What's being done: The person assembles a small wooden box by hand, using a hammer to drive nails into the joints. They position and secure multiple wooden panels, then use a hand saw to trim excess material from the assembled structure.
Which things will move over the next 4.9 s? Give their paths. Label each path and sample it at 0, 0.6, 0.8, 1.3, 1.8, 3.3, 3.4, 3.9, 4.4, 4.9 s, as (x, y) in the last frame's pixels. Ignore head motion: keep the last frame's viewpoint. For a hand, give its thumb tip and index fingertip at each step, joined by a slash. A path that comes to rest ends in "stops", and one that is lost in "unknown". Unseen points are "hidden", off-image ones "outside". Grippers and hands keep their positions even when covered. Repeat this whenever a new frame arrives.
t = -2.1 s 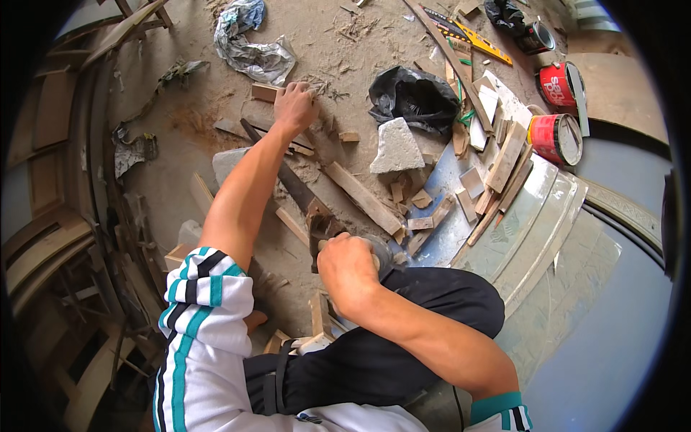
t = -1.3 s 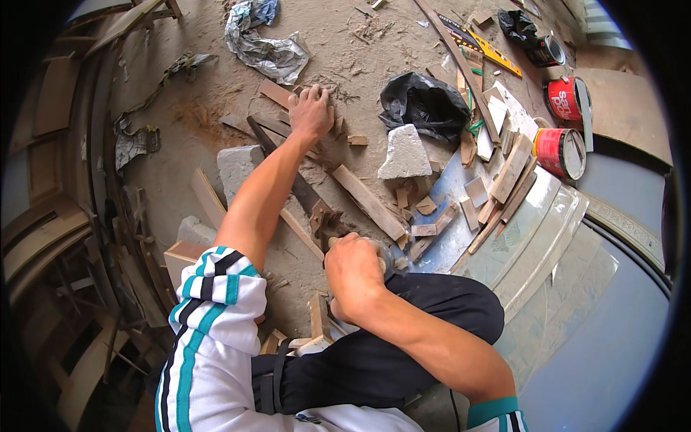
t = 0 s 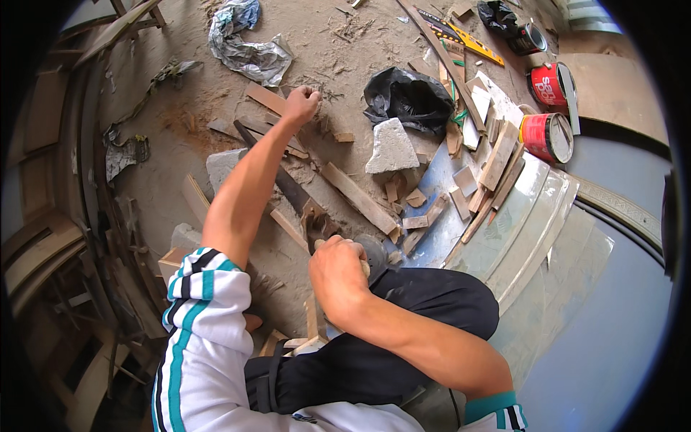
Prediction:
claw hammer with wooden handle: (365, 267) (359, 267) (360, 271) (364, 274) (362, 278) (347, 279) hidden hidden hidden (427, 228)
left hand: (320, 94)/(316, 96) (322, 91)/(325, 84) (313, 80)/(315, 80) (314, 103)/(308, 98) (310, 96)/(303, 97) (235, 268)/(233, 275) (238, 276)/(236, 280) (156, 275)/(156, 258) (206, 207)/(205, 196) (252, 172)/(257, 160)
right hand: (337, 273)/(340, 262) (334, 274)/(335, 266) (336, 280)/(337, 272) (339, 276)/(345, 266) (363, 290)/(343, 274) (324, 299)/(325, 292) (326, 301)/(327, 292) (256, 307)/(256, 300) (347, 306)/(347, 282) (439, 246)/(455, 224)

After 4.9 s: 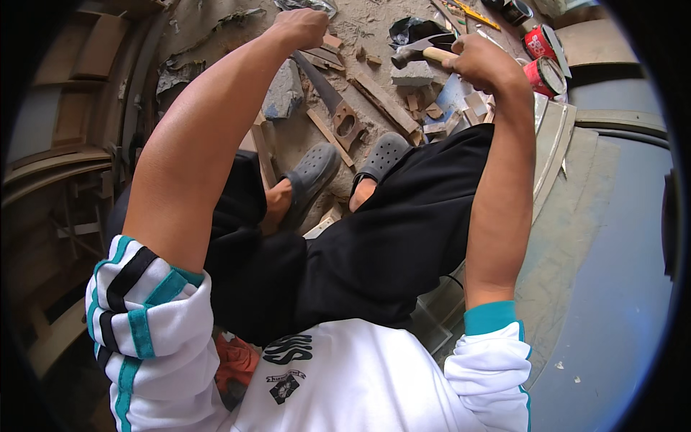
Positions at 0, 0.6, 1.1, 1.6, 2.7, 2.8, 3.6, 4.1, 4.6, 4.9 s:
claw hammer with wooden handle: (434, 53) (408, 61) (424, 76) (414, 107) (437, 53) (442, 63) (427, 47) (425, 43) (422, 39) (337, 6)
left hand: (310, 34)/(314, 32) (288, 65)/(293, 60) (319, 51)/(317, 50) (365, 56)/(362, 57) (440, 17)/(438, 15) (492, 36)/(491, 35) (542, 67)/(544, 64) (476, 11)/(479, 16) outside (128, 181)/(132, 178)
right hand: (444, 61)/(455, 56) (427, 63)/(433, 45) (446, 81)/(447, 67) (423, 120)/(431, 113) (425, 61)/(425, 67) (423, 62)/(422, 67) (414, 60)/(412, 59) (426, 63)/(424, 63) (423, 49)/(431, 47) (350, 10)/(357, 18)

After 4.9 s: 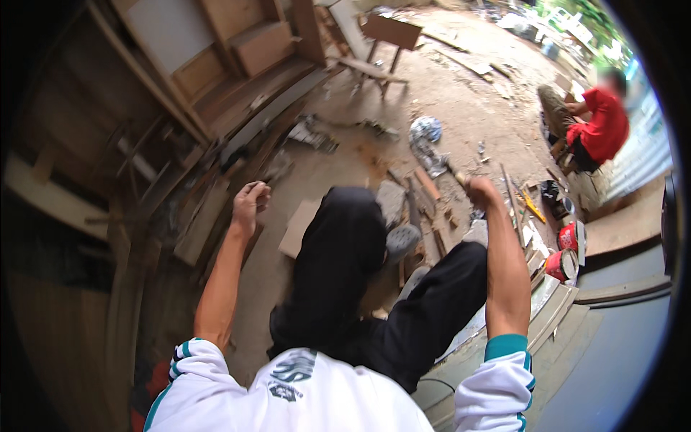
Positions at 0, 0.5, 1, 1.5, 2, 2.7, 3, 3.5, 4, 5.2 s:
claw hammer with wooden handle: (460, 178) (407, 125) (383, 151) (393, 214) (365, 253) (326, 186) (339, 205) (361, 234) (358, 206) (361, 210)
small plywood box: (300, 228) (300, 228) (300, 228) (300, 228) (332, 239) (323, 230) (326, 231) (330, 225) (322, 220) (325, 221)
left hand: (261, 185)/(264, 185) (129, 262)/(134, 264) (231, 162)/(228, 156) (274, 229)/(274, 231) (306, 234)/(303, 235) (346, 253)/(342, 253) (303, 262)/(305, 263) (290, 244)/(292, 249) (309, 252)/(312, 255) (297, 250)/(301, 251)
right hand: (465, 185)/(467, 193) (395, 137)/(397, 148) (370, 159)/(377, 169) (381, 230)/(382, 234) (351, 256)/(356, 259) (325, 199)/(330, 197) (338, 214)/(344, 207) (349, 240)/(354, 243) (347, 214)/(358, 220) (351, 220)/(361, 226)

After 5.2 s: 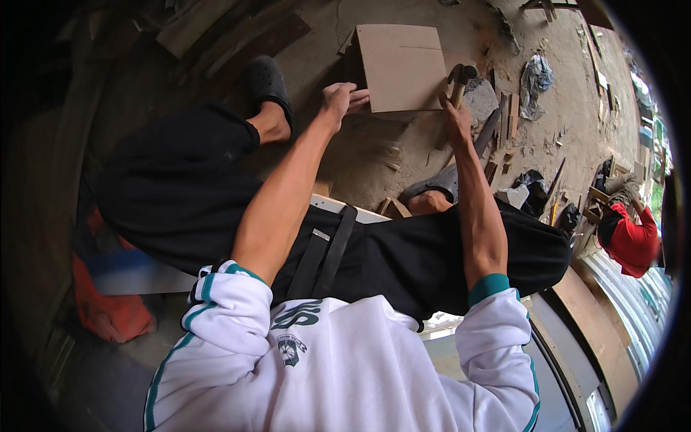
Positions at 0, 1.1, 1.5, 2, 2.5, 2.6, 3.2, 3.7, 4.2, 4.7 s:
claw hammer with wooden handle: (458, 92) (442, 88) (462, 114) (453, 109) (452, 104) (450, 101) (387, 86) (403, 87) (416, 89) (414, 92)
small plywood box: (401, 68) (388, 60) (390, 61) (386, 60) (388, 61) (388, 60) (393, 58) (390, 59) stops
small metal nail: hidden hidden hidden hidden hidden hidden hidden (345, 58) (397, 9) (410, 18)
left hand: (353, 85)/(357, 88) (349, 68)/(347, 71) (346, 77)/(343, 74) (343, 80)/(339, 77) (345, 82)/(343, 77) (345, 82)/(344, 77) (350, 83)/(348, 78) (346, 61)/(352, 61) (397, 27)/(382, 12) (410, 36)/(410, 7)
right hand: (442, 93)/(443, 105) (425, 91)/(423, 98) (444, 109)/(438, 115) (438, 107)/(431, 112) (435, 103)/(430, 108) (433, 102)/(428, 108) (381, 106)/(385, 97) (391, 105)/(398, 106) (401, 103)/(407, 109) (399, 105)/(405, 110)

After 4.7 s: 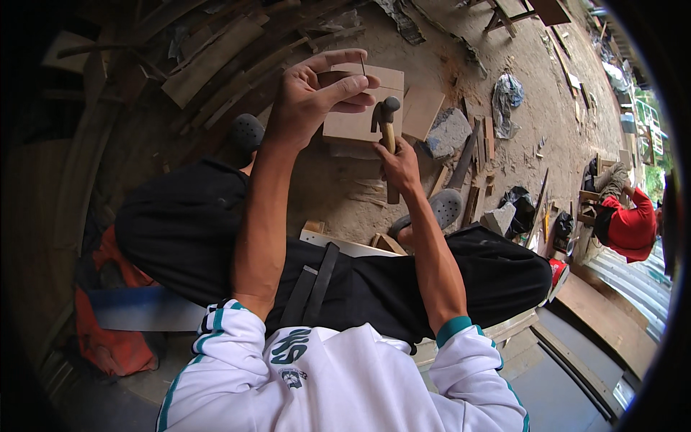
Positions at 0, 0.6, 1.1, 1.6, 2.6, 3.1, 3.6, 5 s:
claw hammer with wooden handle: (388, 131) (382, 134) (381, 132) (380, 132) (381, 132) (378, 134) (371, 123) (350, 138)
small metal nail: (363, 65) (323, 123) (325, 125) (325, 125) (326, 127) (328, 127) (329, 129) hidden
left hand: (362, 80)/(363, 55) (326, 123)/(326, 119) (329, 126)/(327, 125) (327, 128)/(325, 125) (328, 129)/(327, 125) (329, 130)/(327, 125) (330, 131)/(328, 126) (331, 136)/(330, 130)
right hand: (375, 144)/(382, 148) (371, 149)/(378, 153) (369, 146)/(376, 151) (368, 145)/(376, 151) (369, 145)/(376, 150) (366, 148)/(374, 151) (363, 136)/(374, 131) (349, 156)/(355, 143)

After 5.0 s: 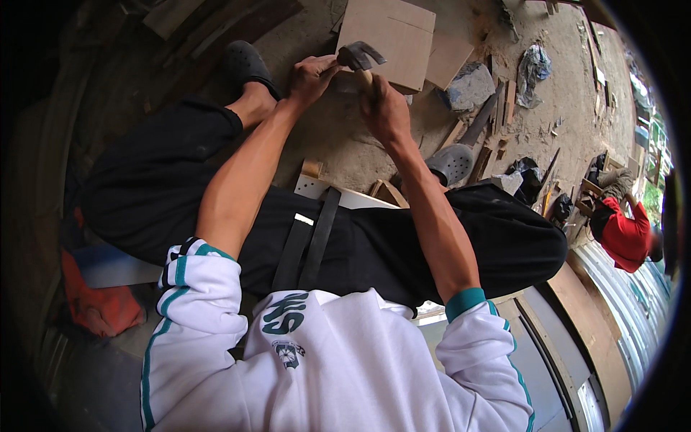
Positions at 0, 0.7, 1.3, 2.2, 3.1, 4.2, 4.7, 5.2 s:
claw hammer with wooden handle: (364, 73) (438, 72) (445, 64) (389, 85) (379, 89) (384, 89) (380, 88) (397, 87)
small plywood box: (388, 41) (384, 40) (390, 36) (393, 40) (392, 40) (395, 38) (393, 38) (400, 34)
small metal nail: hidden (341, 62) (356, 64) (360, 64) hidden (365, 70) (366, 67) (367, 64)
left hand: (340, 68)/(339, 62) (344, 65)/(341, 59) (355, 65)/(353, 60) (358, 69)/(358, 63) (356, 72)/(355, 66) (360, 71)/(358, 64) (361, 71)/(358, 65) (356, 59)/(359, 53)
right hand: (362, 94)/(370, 80) (422, 75)/(428, 75) (430, 66)/(434, 67) (376, 97)/(390, 83) (370, 108)/(386, 87) (374, 106)/(389, 85) (372, 103)/(384, 88) (385, 100)/(395, 92)

